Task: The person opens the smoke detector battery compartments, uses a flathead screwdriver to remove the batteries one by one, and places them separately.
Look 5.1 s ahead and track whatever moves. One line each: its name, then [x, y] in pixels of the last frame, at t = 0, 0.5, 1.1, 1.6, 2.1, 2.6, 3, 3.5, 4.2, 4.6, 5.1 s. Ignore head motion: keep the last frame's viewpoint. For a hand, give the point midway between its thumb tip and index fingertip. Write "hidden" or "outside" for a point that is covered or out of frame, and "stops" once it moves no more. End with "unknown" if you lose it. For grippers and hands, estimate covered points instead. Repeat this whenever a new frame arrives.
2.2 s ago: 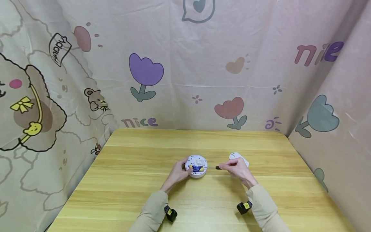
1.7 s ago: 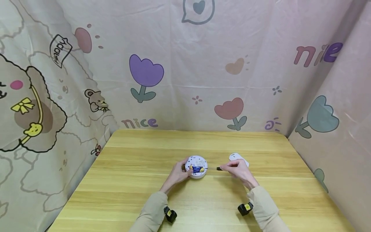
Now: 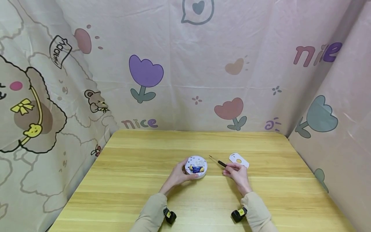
right hand: [223, 168] [220, 170] [217, 171] [216, 170] [216, 168] [210, 166] [203, 170] [200, 171] stops

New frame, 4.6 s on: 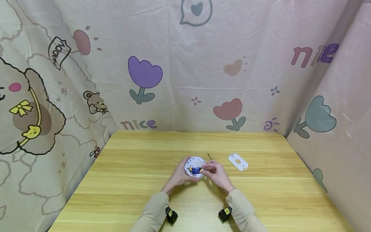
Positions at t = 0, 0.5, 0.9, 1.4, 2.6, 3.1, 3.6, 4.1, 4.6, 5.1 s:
blue and yellow battery: [198, 169] [198, 169] [198, 169] [201, 168] [215, 162] [221, 161] stops
right hand: [198, 173] [199, 171] [201, 170] [204, 169] [217, 165] [222, 165] [222, 167] stops

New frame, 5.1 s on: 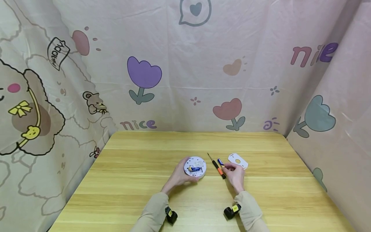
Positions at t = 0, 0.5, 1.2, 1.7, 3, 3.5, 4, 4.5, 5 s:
right hand: [220, 169] [220, 169] [221, 167] [216, 165] [197, 168] [195, 170] stops

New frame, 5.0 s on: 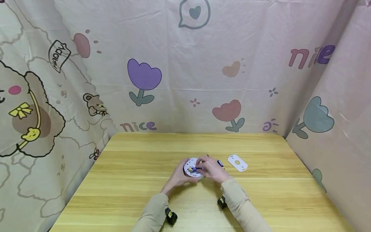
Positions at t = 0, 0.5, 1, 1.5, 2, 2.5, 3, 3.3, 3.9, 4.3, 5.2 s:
blue and yellow battery: [194, 170] [194, 169] [195, 166] [196, 164] [200, 161] [205, 160] [215, 157] [222, 156] [226, 160] [225, 162] [225, 163]
right hand: [193, 173] [193, 171] [193, 170] [194, 168] [199, 165] [205, 164] [216, 160] [223, 159] [227, 163] [226, 164] [223, 166]

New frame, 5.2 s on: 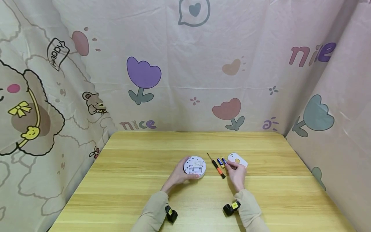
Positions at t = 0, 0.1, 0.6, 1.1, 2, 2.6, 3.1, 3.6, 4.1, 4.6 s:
right hand: [223, 164] [223, 165] [223, 165] [223, 165] [223, 164] [222, 165] [221, 166] [214, 167] [198, 170] [198, 172]

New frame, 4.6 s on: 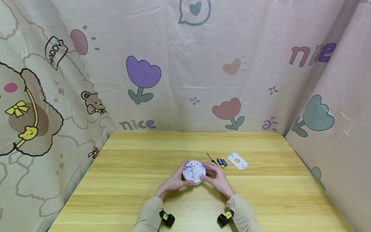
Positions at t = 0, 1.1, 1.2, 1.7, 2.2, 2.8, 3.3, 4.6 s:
right hand: [198, 172] [199, 174] [199, 174] [222, 159] [242, 159] [239, 164] stops

